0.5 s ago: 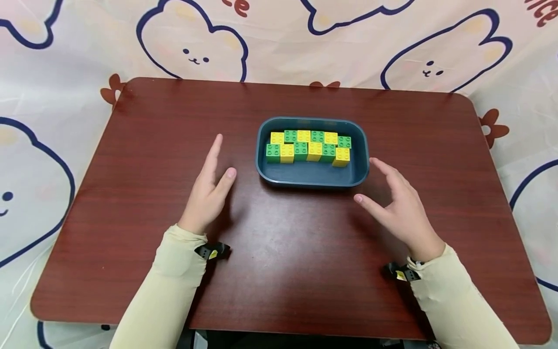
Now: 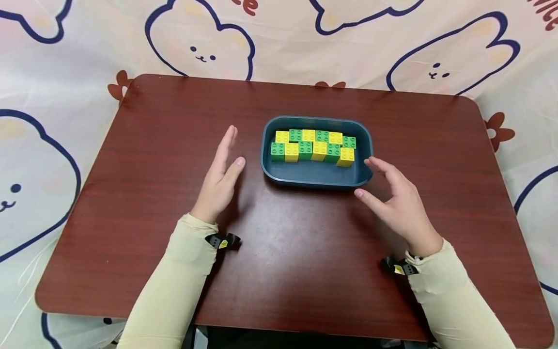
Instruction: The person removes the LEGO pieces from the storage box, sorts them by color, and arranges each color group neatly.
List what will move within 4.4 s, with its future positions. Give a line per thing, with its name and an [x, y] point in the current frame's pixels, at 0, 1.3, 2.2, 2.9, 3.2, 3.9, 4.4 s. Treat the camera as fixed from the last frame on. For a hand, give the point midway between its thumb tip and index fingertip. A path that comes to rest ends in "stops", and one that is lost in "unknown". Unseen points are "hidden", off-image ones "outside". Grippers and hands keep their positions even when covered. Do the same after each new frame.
left hand: [233, 142] [258, 134] stops
right hand: [356, 176] [324, 169] [312, 161] [290, 152] [282, 153] [274, 152] [272, 153]

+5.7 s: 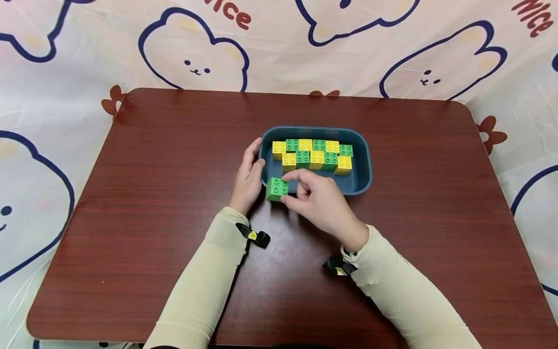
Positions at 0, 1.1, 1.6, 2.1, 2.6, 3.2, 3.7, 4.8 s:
green square LEGO brick: [277, 189] [276, 212] stops
right hand: [276, 191] [273, 213] [273, 214] [273, 212] [274, 213] [288, 188] [293, 167] [286, 151]

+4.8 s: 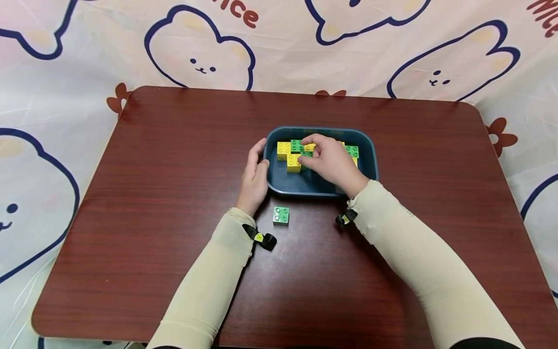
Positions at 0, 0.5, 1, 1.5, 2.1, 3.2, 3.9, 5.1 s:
green square LEGO brick: [296, 146] [296, 146] [297, 146] [295, 147] [295, 146] [298, 144] [304, 165] [301, 204]
right hand: [293, 152] [293, 146] [293, 145] [291, 145] [291, 145] [294, 143] [301, 166] [297, 208]

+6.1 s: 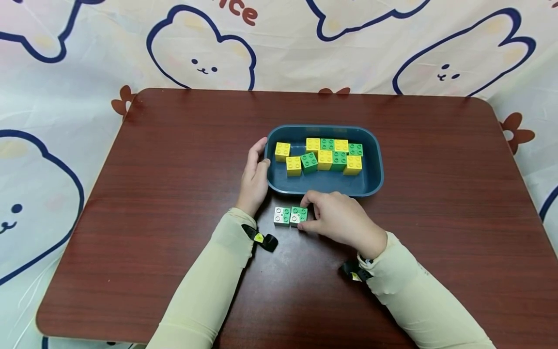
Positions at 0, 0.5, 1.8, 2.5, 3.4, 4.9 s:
right hand: [295, 219] [294, 220] [292, 217] [292, 202] [301, 177] [304, 156]

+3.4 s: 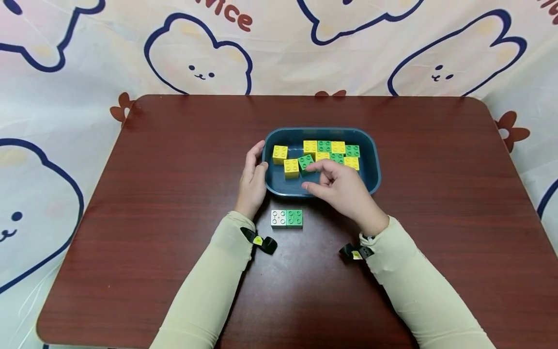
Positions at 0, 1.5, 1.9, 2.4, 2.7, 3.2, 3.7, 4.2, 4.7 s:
green square LEGO brick: [306, 164] [306, 163] [307, 164] [304, 167] [304, 168] [303, 167] [305, 165] [313, 170] [314, 190]
right hand: [298, 179] [301, 158] [301, 160] [300, 164] [299, 167] [300, 166] [302, 164] [311, 171] [314, 191]

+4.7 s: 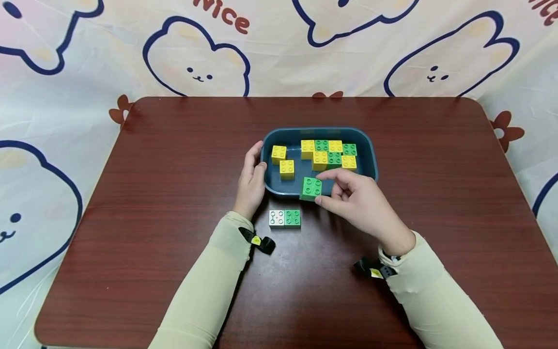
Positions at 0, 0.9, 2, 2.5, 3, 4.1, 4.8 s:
green square LEGO brick: [311, 189] [309, 211] [309, 219] stops
right hand: [311, 191] [308, 212] [307, 220] [307, 220] [305, 220] [310, 198] [316, 164]

